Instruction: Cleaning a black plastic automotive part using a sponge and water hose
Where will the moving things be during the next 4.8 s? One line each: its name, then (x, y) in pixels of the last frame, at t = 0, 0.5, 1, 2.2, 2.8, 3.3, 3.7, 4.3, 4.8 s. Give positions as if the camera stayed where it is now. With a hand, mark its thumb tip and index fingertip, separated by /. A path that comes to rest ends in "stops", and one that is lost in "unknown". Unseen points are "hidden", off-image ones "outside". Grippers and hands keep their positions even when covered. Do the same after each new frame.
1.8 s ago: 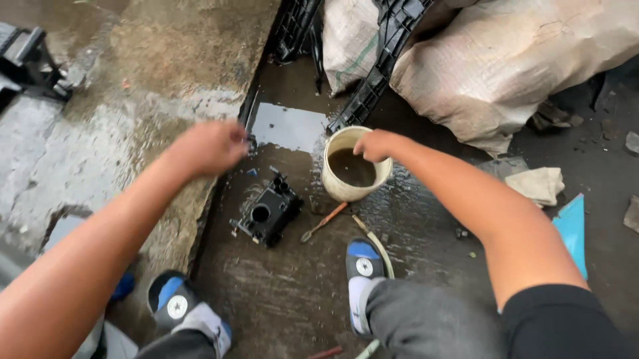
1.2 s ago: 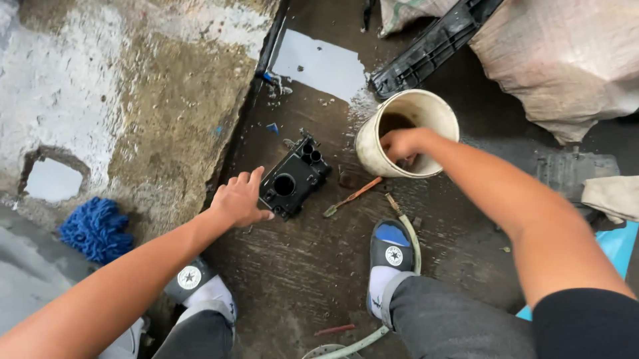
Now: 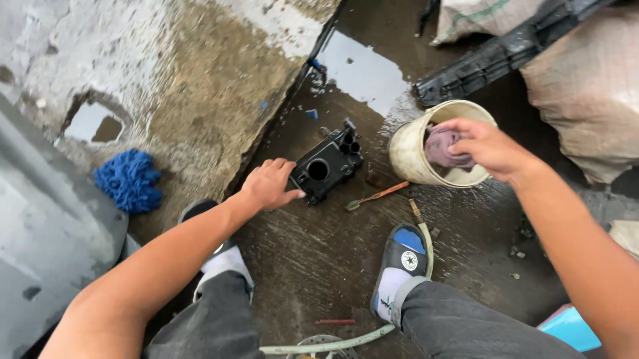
black plastic automotive housing: (326, 166) (301, 167) (294, 171) (311, 168) (312, 172) stops
pink-purple cleaning rag: (446, 148) (302, 155) (302, 156) (314, 188) (322, 192) (332, 163) (325, 156) (337, 152) (341, 168)
left hand: (301, 194)/(292, 164) (314, 198)/(291, 158) (315, 197)/(292, 158) (304, 189)/(306, 164) stops
right hand: (454, 152)/(437, 127) (312, 166)/(297, 154) (308, 160)/(297, 149) (315, 194)/(309, 192) (324, 201)/(317, 201) (334, 168)/(334, 168) (330, 165)/(323, 163) (342, 153)/(338, 150) (344, 182)/(342, 185)

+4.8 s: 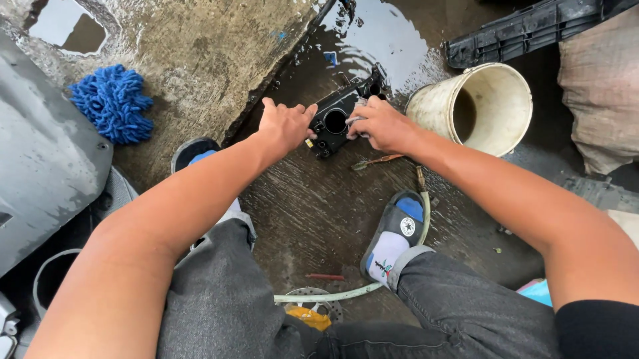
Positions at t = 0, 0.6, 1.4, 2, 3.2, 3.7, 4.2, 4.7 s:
pink-purple cleaning rag: (356, 115) (371, 124) (393, 110) (369, 65) (333, 62) (322, 103) (343, 122) (444, 114)
left hand: (309, 132)/(310, 106) (309, 133)/(310, 107) (307, 133)/(309, 108) (313, 135)/(310, 104) (312, 139)/(312, 108) (310, 132)/(294, 116) (310, 129)/(301, 118) (298, 132)/(300, 122)
right hand: (357, 132)/(354, 135) (377, 127)/(375, 127) (385, 107)/(381, 108) (370, 58)/(381, 70) (342, 79)/(332, 59) (332, 122)/(309, 116) (344, 140)/(331, 127) (451, 123)/(428, 108)

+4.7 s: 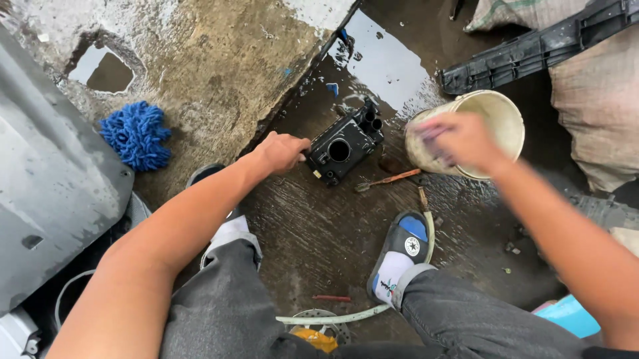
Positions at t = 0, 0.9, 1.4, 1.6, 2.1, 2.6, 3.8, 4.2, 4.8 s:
black plastic automotive housing: (344, 144) (337, 111) (328, 104) (329, 102) (326, 107) (330, 104) (332, 124) (325, 116) (336, 115)
pink-purple cleaning rag: (431, 138) (454, 123) (333, 114) (330, 119) (322, 111) (329, 122) (326, 95) (328, 99) (354, 99)
left hand: (301, 158)/(302, 149) (311, 89)/(316, 94) (303, 86)/(312, 93) (306, 85)/(313, 92) (308, 85)/(314, 97) (310, 83)/(314, 95) (314, 90)/(318, 101) (311, 90)/(317, 101) (317, 89)/(319, 99)
right hand: (438, 145)/(416, 132) (453, 121)/(446, 105) (352, 125)/(333, 117) (326, 142)/(317, 135) (327, 116)/(319, 116) (333, 127)/(325, 129) (328, 99)/(324, 100) (325, 98)/(322, 97) (357, 103)/(357, 106)

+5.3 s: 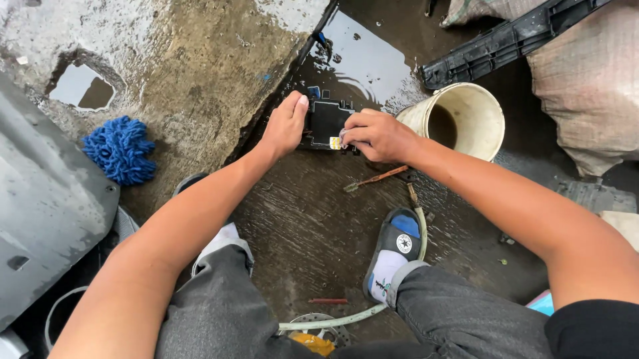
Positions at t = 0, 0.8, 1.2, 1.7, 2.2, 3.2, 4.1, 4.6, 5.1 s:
black plastic automotive housing: (329, 125) (331, 119) (331, 119) (344, 121) (334, 114) (348, 110) (365, 87) (345, 76) (345, 81)
pink-purple cleaning rag: (345, 137) (298, 140) (327, 144) (400, 104) (401, 104) (359, 86) (408, 98) (388, 98) (396, 99)
left hand: (303, 101)/(307, 111) (309, 98)/(312, 108) (311, 98)/(313, 107) (341, 146)/(355, 88) (313, 144)/(325, 79) (331, 140)/(326, 68) (343, 136)/(340, 48) (343, 130)/(329, 43) (347, 128)/(317, 45)
right hand: (348, 140)/(346, 144) (288, 153)/(285, 151) (335, 148)/(325, 147) (408, 90)/(406, 81) (398, 99)/(400, 72) (359, 97)/(359, 94) (400, 100)/(390, 87) (382, 102)/(382, 99) (387, 101)/(384, 93)

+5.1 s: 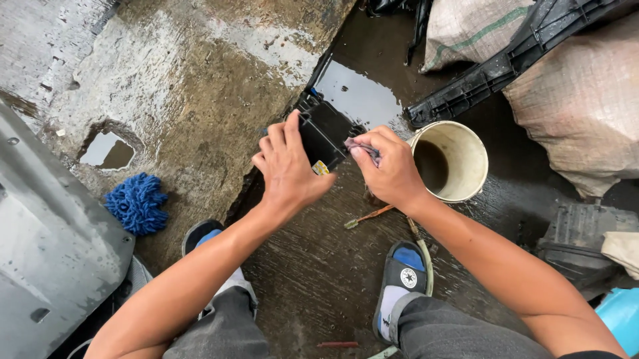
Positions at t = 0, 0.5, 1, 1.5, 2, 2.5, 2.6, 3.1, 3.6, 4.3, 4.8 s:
black plastic automotive housing: (321, 138) (309, 138) (311, 136) (326, 140) (329, 134) (326, 140) (326, 141) (339, 156) (344, 165) (340, 152) (328, 157)
pink-purple cleaning rag: (361, 149) (362, 152) (342, 154) (399, 133) (378, 126) (367, 95) (366, 91) (376, 96) (381, 100) (358, 135) (423, 156)
left hand: (328, 176)/(296, 113) (320, 170)/(291, 106) (325, 170)/(300, 108) (319, 183)/(294, 117) (325, 179)/(295, 117) (322, 181)/(285, 124) (323, 180)/(287, 124) (326, 201)/(311, 152) (318, 199)/(334, 182) (340, 189)/(319, 128) (321, 199)/(299, 146)
right hand: (354, 151)/(351, 145) (350, 152)/(348, 141) (339, 148)/(348, 144) (403, 102)/(394, 105) (368, 126)/(367, 123) (368, 116)/(366, 69) (370, 111)/(371, 65) (383, 83)/(376, 107) (375, 106)/(365, 98) (330, 163)/(345, 114) (418, 167)/(422, 161)

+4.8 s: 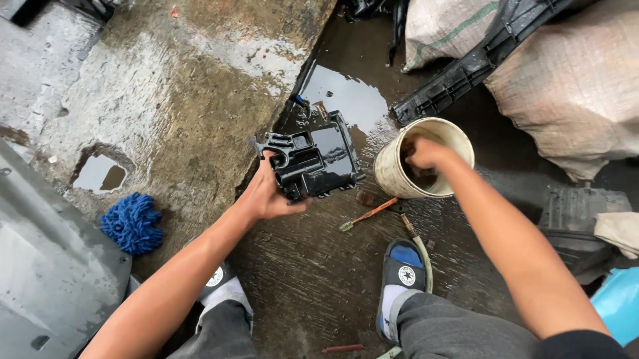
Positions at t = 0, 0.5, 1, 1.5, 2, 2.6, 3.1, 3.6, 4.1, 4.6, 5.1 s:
black plastic automotive housing: (313, 162) (321, 158) (315, 142) (309, 144) (316, 149) (314, 145) (310, 150) (295, 151) (305, 146) (300, 152) (305, 168)
pink-purple cleaning rag: (412, 153) (435, 154) (326, 113) (324, 111) (335, 103) (373, 112) (386, 135) (402, 155) (370, 121) (321, 130) (302, 143)
left hand: (310, 204)/(284, 153) (317, 201)/(295, 142) (338, 179)/(302, 130) (326, 172)/(293, 120) (315, 190)/(307, 125) (291, 171)/(276, 128) (267, 132)/(266, 135) (226, 131)/(244, 152) (249, 120)/(262, 148) (261, 123)/(271, 153) (272, 121)/(284, 157)
right hand: (408, 164)/(412, 158) (426, 148)/(418, 142) (326, 129)/(323, 101) (325, 121)/(322, 102) (332, 99)/(319, 99) (350, 116)/(350, 103) (380, 114)/(375, 107) (400, 167)/(400, 154) (373, 134)/(358, 123) (329, 144)/(314, 131) (300, 148)/(295, 143)

